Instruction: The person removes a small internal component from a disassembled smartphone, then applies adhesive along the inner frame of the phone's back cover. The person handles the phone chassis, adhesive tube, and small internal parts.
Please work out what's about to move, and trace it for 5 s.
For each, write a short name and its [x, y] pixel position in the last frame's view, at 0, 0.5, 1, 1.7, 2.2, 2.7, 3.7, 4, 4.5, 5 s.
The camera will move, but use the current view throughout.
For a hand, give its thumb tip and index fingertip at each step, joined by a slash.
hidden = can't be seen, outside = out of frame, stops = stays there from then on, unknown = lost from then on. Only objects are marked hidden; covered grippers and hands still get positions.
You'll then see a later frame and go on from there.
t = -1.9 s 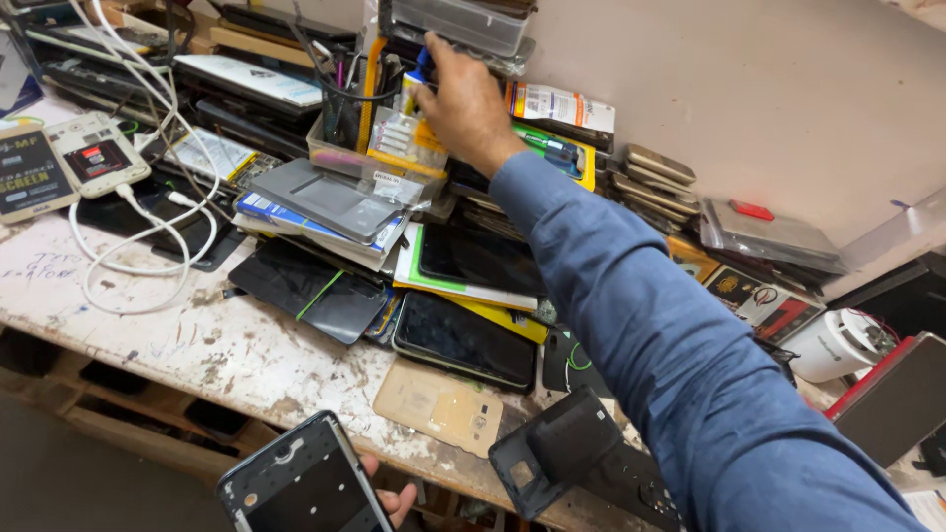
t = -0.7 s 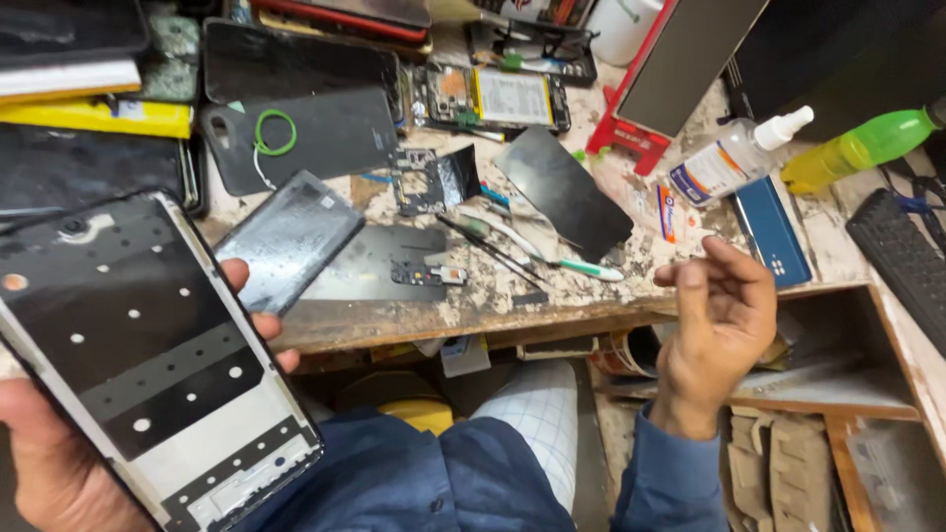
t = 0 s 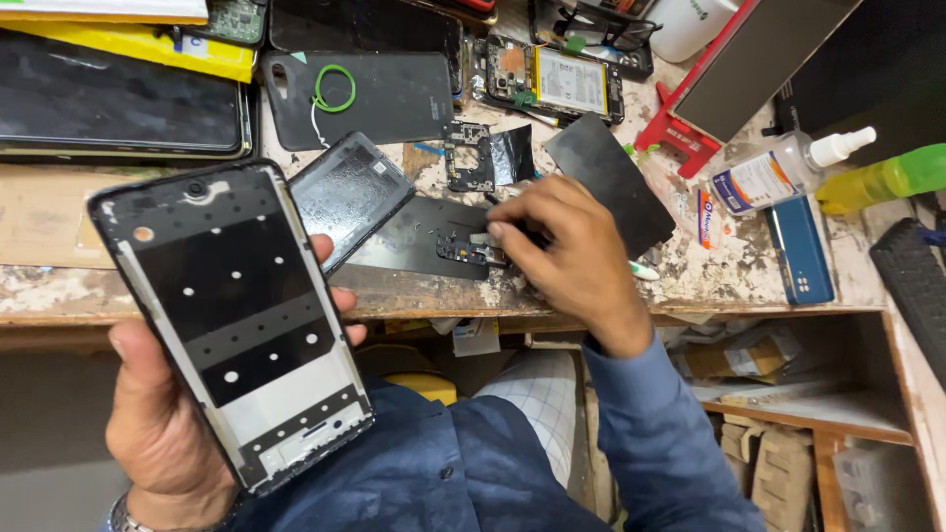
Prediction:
black and silver phone chassis: [232, 322] [264, 334] [329, 340] [347, 353] [357, 351] [352, 347] [356, 344] [356, 342] stops
left hand: [111, 333]/[264, 217] [157, 312]/[287, 240] [251, 304]/[345, 276] [369, 345]/[370, 321] [376, 341]/[381, 338] [370, 342]/[374, 340] [376, 344]/[383, 332] stops
right hand: [499, 230]/[503, 218] [459, 223]/[462, 211] [461, 235]/[467, 222] [455, 258]/[457, 246] [406, 344]/[386, 309] [428, 319]/[419, 301] [421, 316]/[423, 303] [419, 320]/[422, 306] stops

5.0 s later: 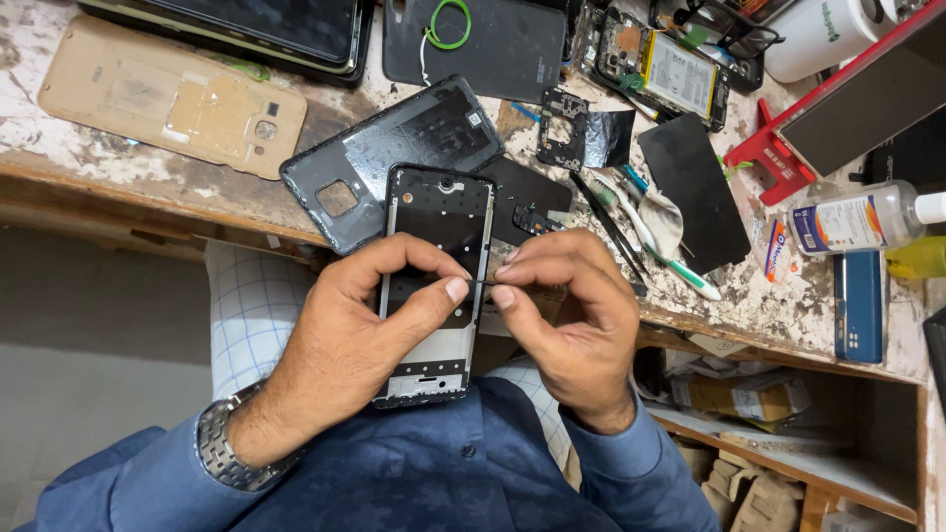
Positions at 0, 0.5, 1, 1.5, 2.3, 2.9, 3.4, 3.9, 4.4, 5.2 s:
black and silver phone chassis: [433, 287] [430, 289] [433, 291] [435, 296] [441, 305] [432, 291] [425, 294] [437, 294] [421, 299] [416, 301]
tiny thin black strip component: [483, 282] [490, 272] [462, 274] [466, 282] [484, 294] [489, 277] [498, 254] [470, 219] [443, 205] [447, 212]
left hand: [457, 292]/[461, 282] [455, 293]/[462, 263] [455, 293]/[463, 284] [457, 302]/[461, 297] [464, 312]/[469, 306] [458, 295]/[450, 226] [434, 260]/[405, 182] [446, 252]/[433, 195] [434, 250]/[417, 168] [429, 221]/[425, 192]
right hand: [499, 289]/[511, 276] [510, 283]/[518, 267] [467, 294]/[486, 287] [499, 289]/[497, 264] [505, 302]/[508, 279] [515, 280]/[523, 262] [515, 265]/[523, 253] [485, 234]/[498, 222] [456, 212]/[468, 206] [458, 216]/[469, 214]

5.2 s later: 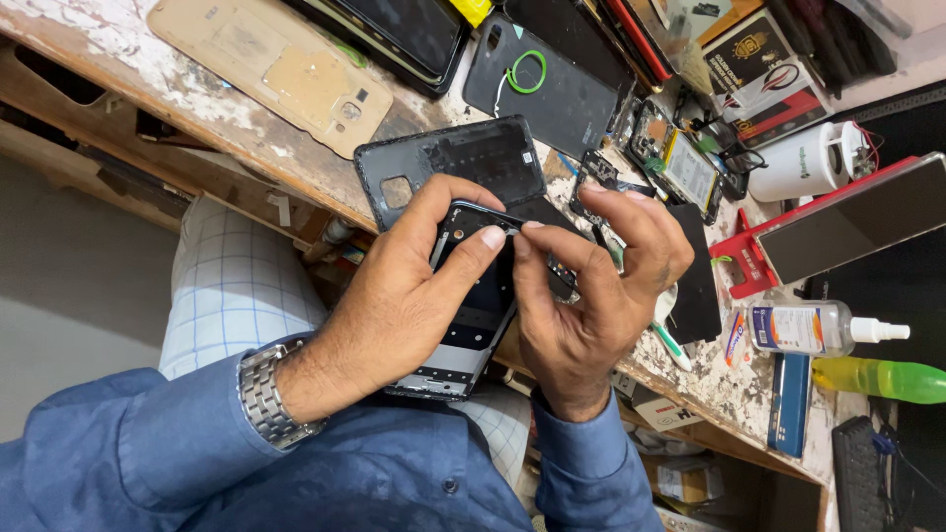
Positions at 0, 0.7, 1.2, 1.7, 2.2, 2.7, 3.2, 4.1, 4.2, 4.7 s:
black and silver phone chassis: [463, 303] [464, 302] [464, 302] [464, 302] [458, 307] [457, 316] [451, 284] [451, 267] [450, 267] [452, 247]
left hand: [497, 233]/[494, 208] [496, 236]/[493, 211] [499, 233]/[495, 208] [488, 231]/[482, 173] [490, 234]/[496, 221] [485, 233]/[490, 227] [467, 185]/[487, 182] [434, 151]/[475, 164] [433, 152]/[472, 164] [429, 147]/[457, 147]
right hand: [516, 236]/[533, 236] [513, 233]/[533, 235] [516, 234]/[536, 235] [524, 238]/[542, 238] [513, 243]/[531, 245] [503, 254]/[517, 244] [530, 284]/[541, 283] [437, 335]/[455, 299] [438, 337]/[453, 301] [421, 352]/[434, 323]

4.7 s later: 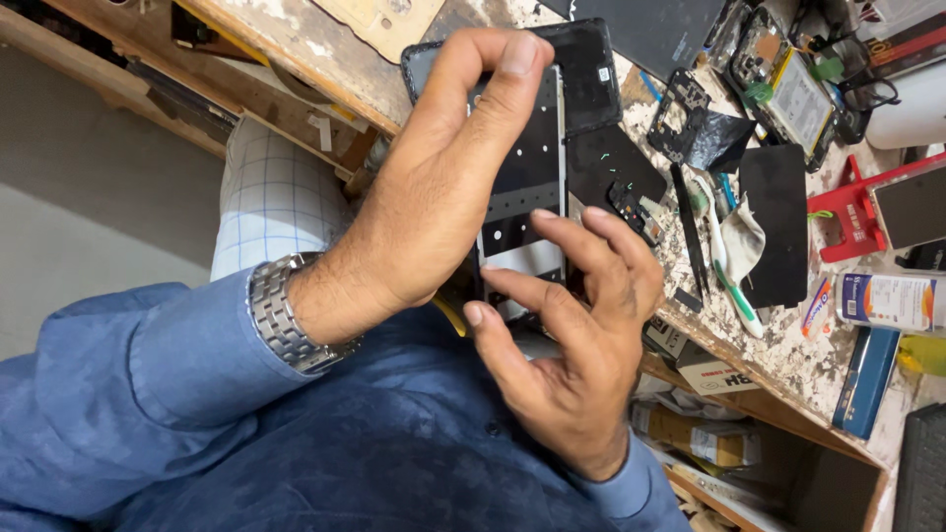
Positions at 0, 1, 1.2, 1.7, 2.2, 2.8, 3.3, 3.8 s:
black and silver phone chassis: [523, 192] [535, 210] [538, 247] [540, 258] [535, 249] [542, 257] [494, 258] [476, 262]
tiny thin black strip component: hidden [662, 206] [640, 207] [601, 193] [598, 200] [610, 212] [640, 214] hidden
left hand: [511, 67]/[537, 74] [553, 156]/[549, 88] [556, 184]/[563, 136] [576, 195]/[581, 193] [577, 198]/[572, 196] [585, 212]/[578, 206] [500, 220]/[507, 200] [479, 210]/[482, 202]
right hand: [477, 308]/[495, 278] [686, 214]/[705, 201] [675, 212]/[684, 198] [625, 203]/[638, 189] [613, 214]/[633, 194] [619, 221]/[639, 210] [649, 232]/[680, 226] [605, 260]/[645, 257]

